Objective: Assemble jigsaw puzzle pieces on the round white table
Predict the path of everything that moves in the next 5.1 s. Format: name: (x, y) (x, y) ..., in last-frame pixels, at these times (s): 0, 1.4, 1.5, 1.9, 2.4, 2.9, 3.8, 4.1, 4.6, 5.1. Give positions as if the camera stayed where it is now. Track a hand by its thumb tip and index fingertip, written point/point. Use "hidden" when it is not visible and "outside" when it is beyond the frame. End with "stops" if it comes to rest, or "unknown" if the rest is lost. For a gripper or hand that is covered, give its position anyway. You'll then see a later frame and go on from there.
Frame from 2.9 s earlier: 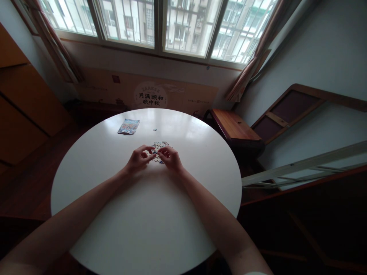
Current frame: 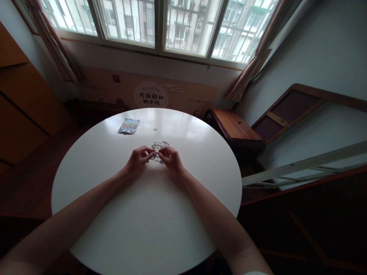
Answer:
small jigsaw puzzle piece: (156, 152) hidden hidden hidden hidden (151, 129) stops
left hand: (155, 154)/(155, 152) (143, 150)/(144, 148) (143, 151)/(145, 149) (144, 146)/(149, 142) (146, 137)/(152, 130) (148, 135)/(152, 127) (150, 135)/(152, 128) (150, 135)/(152, 129) (151, 135)/(153, 130) (154, 138)/(155, 133)
right hand: (158, 153)/(159, 154) (158, 154)/(158, 155) (158, 154)/(158, 155) (158, 154)/(158, 154) (158, 154)/(158, 155) (158, 154)/(158, 155) (158, 154)/(158, 155) (158, 154)/(158, 155) (158, 154)/(158, 155) (166, 147)/(165, 149)

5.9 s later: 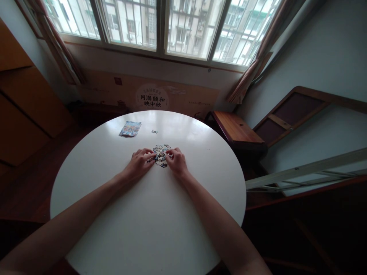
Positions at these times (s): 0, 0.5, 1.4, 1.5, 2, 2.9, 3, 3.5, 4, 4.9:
right hand: (167, 155)/(165, 154) (160, 161)/(158, 158) (159, 162)/(157, 158) (159, 161)/(157, 157) (158, 162)/(156, 158) (158, 164)/(156, 161) (158, 164)/(156, 161) (159, 158)/(157, 156) (158, 158)/(156, 154) (158, 159)/(157, 158)

